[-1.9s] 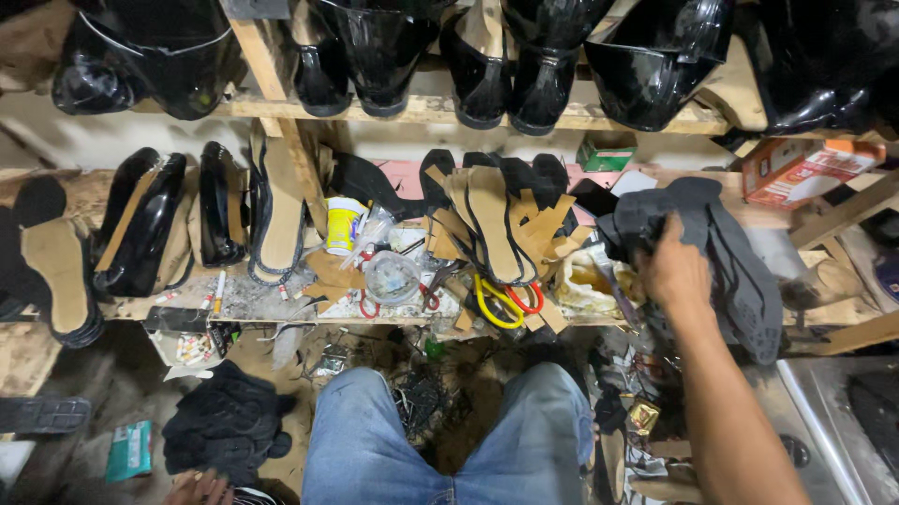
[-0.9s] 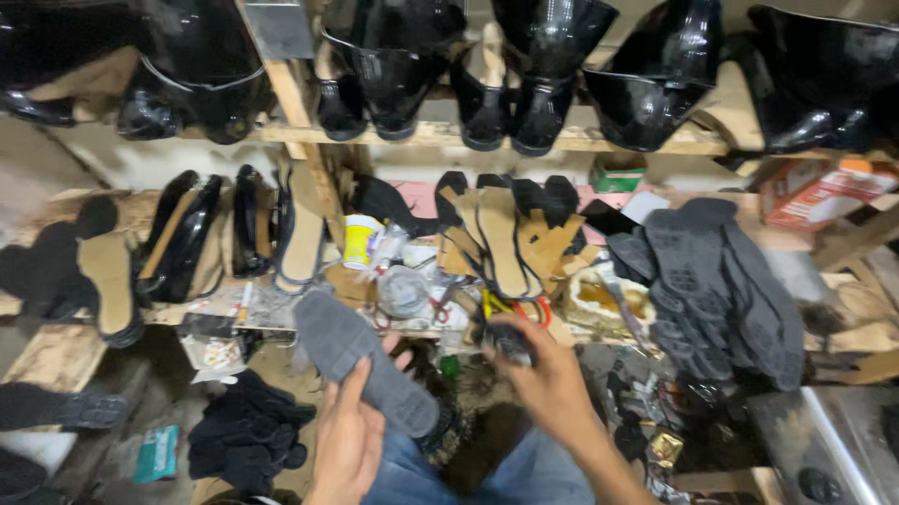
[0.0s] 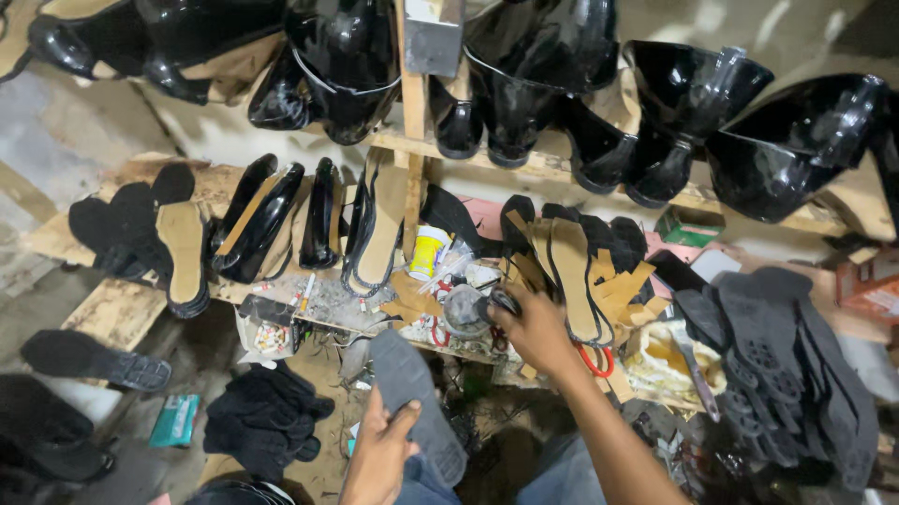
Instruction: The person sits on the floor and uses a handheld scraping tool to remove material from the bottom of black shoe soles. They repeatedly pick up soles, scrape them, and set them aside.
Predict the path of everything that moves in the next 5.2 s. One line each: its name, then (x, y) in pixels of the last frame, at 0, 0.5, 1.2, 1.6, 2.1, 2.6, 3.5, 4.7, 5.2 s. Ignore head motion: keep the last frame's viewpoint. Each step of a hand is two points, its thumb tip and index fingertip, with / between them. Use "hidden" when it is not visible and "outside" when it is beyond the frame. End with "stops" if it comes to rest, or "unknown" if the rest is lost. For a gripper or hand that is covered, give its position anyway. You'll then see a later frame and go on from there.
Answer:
small black handheld scraping tool: (500, 304) (489, 371) (499, 397) (500, 389) (502, 421) (523, 384) (490, 417) (505, 387) (484, 412)
black rubber shoe sole: (416, 404) (457, 404) (466, 422) (471, 436) (459, 424) (453, 380) (471, 425) (445, 371) (428, 366)
left hand: (413, 408)/(400, 373) (459, 411)/(432, 345) (463, 429)/(433, 356) (467, 441)/(449, 370) (448, 426)/(427, 357) (465, 407)/(443, 352) (463, 450)/(442, 369) (466, 426)/(453, 381) (452, 415)/(422, 364)
right hand: (488, 312)/(495, 291) (468, 376)/(481, 344) (495, 418)/(491, 362) (508, 411)/(491, 349) (499, 430)/(490, 383) (509, 388)/(524, 361) (516, 427)/(486, 377) (492, 393)/(499, 359) (514, 432)/(477, 383)

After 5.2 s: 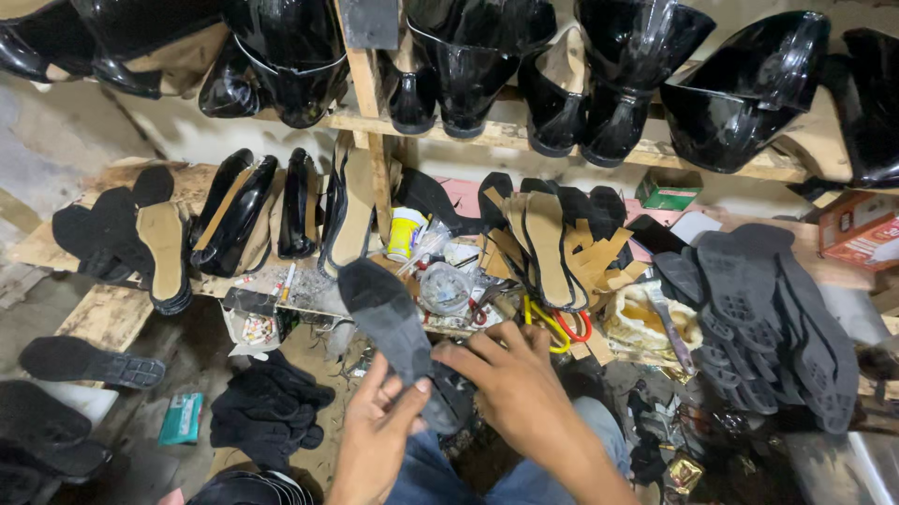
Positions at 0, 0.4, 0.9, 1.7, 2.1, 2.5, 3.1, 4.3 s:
small black handheld scraping tool: (452, 379) (460, 403) (503, 375) (480, 385) (493, 356) (479, 402) (472, 382) (478, 376)
black rubber shoe sole: (402, 341) (335, 337) (430, 350) (420, 387) (437, 383) (392, 367) (447, 396) (458, 402)
left hand: (426, 385)/(398, 340) (396, 371)/(321, 354) (405, 372)/(361, 325) (395, 362)/(382, 338) (440, 400)/(428, 364) (392, 372)/(372, 338) (402, 376)/(439, 355) (410, 384)/(431, 350)
right hand: (483, 396)/(443, 351) (452, 415)/(448, 371) (483, 385)/(488, 345) (485, 410)/(469, 353) (477, 372)/(486, 330) (488, 411)/(468, 375) (488, 411)/(455, 363) (466, 386)/(470, 343)

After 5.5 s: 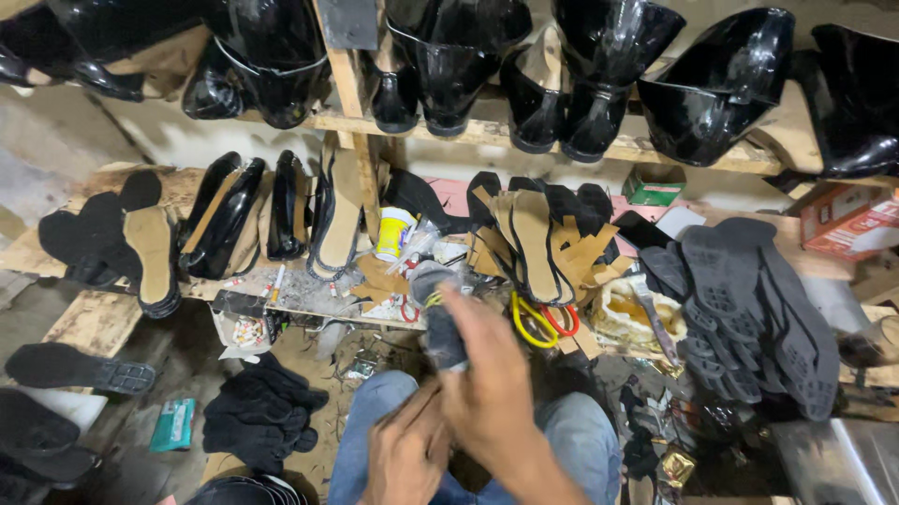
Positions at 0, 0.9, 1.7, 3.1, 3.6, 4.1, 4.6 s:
small black handheld scraping tool: (442, 325) (480, 362) (485, 383) (588, 348) (722, 298) (701, 323) (471, 295)
black rubber shoe sole: hidden (381, 363) (233, 379) hidden hidden hidden hidden
black rubber shoe sole: hidden hidden hidden hidden (718, 262) (666, 310) (351, 411)
left hand: (439, 404)/(447, 378) (359, 360)/(358, 340) (230, 424)/(158, 389) (198, 437)/(198, 431) (259, 377)/(271, 366) (445, 402)/(452, 364) (359, 404)/(358, 383)
right hand: (449, 348)/(461, 294) (478, 371)/(469, 347) (477, 393)/(473, 370) (574, 364)/(595, 320) (696, 302)/(754, 276) (680, 344)/(716, 306) (460, 304)/(463, 280)

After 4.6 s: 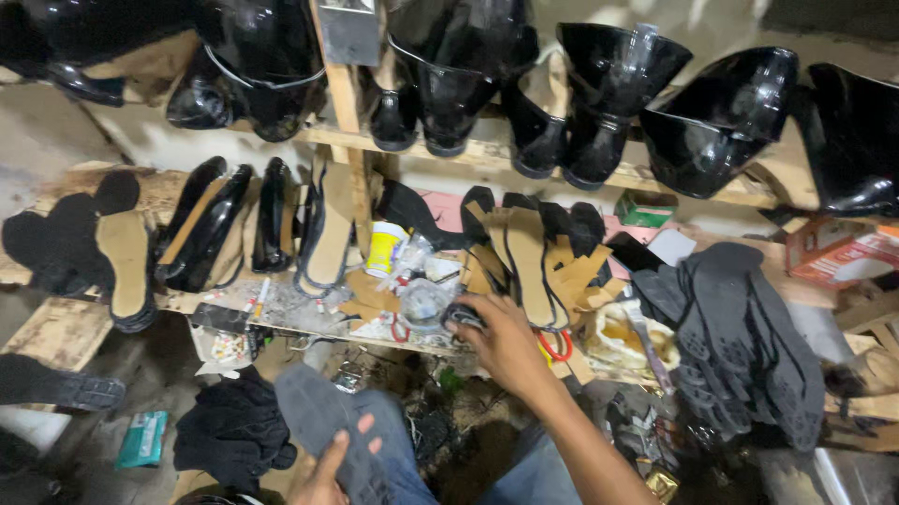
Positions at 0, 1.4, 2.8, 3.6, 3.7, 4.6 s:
small black handheld scraping tool: (465, 318) (447, 375) (439, 413) (457, 373) (454, 394) (455, 375)
black rubber shoe sole: (334, 435) (432, 419) (438, 443) (426, 426) (423, 419) (384, 366)
left hand: (343, 428)/(343, 404) (427, 422)/(411, 356) (432, 439)/(415, 362) (419, 431)/(416, 380) (408, 414)/(403, 374) (393, 395)/(368, 367)
right hand: (454, 328)/(458, 303) (430, 382)/(434, 340) (445, 422)/(433, 375) (441, 395)/(440, 354) (442, 409)/(438, 373) (451, 403)/(436, 360)

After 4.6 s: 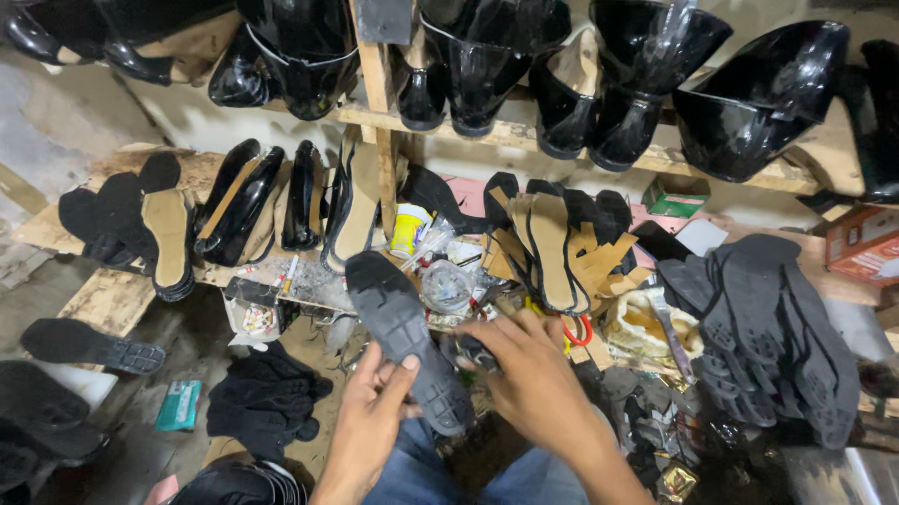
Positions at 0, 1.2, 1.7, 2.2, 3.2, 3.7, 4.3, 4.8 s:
small black handheld scraping tool: (475, 349) (484, 361) (499, 371) (472, 354) (460, 360) (460, 392) (451, 384) (450, 353)
black rubber shoe sole: (406, 341) (328, 311) (407, 267) (436, 386) (441, 385) (389, 346) (443, 394) (454, 406)
left hand: (414, 368)/(391, 342) (405, 349)/(320, 331) (403, 350)/(359, 303) (426, 371)/(413, 331) (440, 389)/(409, 336) (393, 363)/(355, 320) (394, 356)/(444, 351) (406, 370)/(455, 371)
right hand: (470, 376)/(456, 334) (465, 378)/(467, 336) (477, 380)/(485, 348) (484, 384)/(466, 329) (490, 379)/(449, 335) (466, 403)/(461, 360) (450, 398)/(442, 352) (477, 378)/(445, 331)

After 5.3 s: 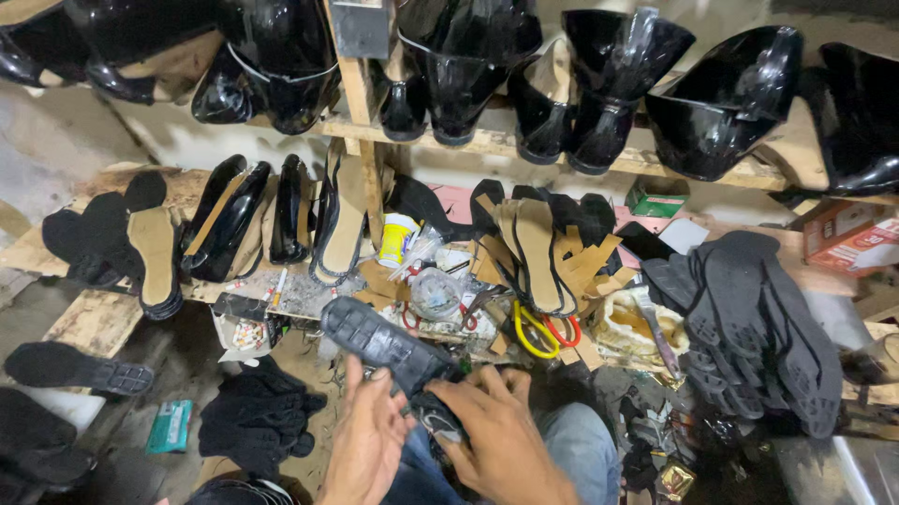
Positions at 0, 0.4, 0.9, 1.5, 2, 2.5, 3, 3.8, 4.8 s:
small black handheld scraping tool: (437, 417) (449, 390) (467, 377) (468, 369) (472, 382) (468, 363) (419, 373) (391, 374) (448, 409)
black rubber shoe sole: (389, 351) (403, 363) (380, 360) (370, 364) (352, 362) (420, 362) (249, 383) (339, 418) (250, 487)
left hand: (379, 371)/(379, 329) (369, 379)/(401, 343) (392, 387)/(371, 336) (376, 385)/(351, 337) (335, 365)/(305, 321) (409, 390)/(401, 352) (234, 388)/(218, 379) (350, 437)/(332, 393) (236, 468)/(223, 466)
right hand: (452, 429)/(440, 377) (442, 403)/(446, 360) (457, 402)/(461, 356) (456, 384)/(466, 343) (478, 402)/(469, 361) (450, 369)/(447, 352) (406, 386)/(408, 353) (378, 384)/(384, 355) (445, 426)/(437, 390)

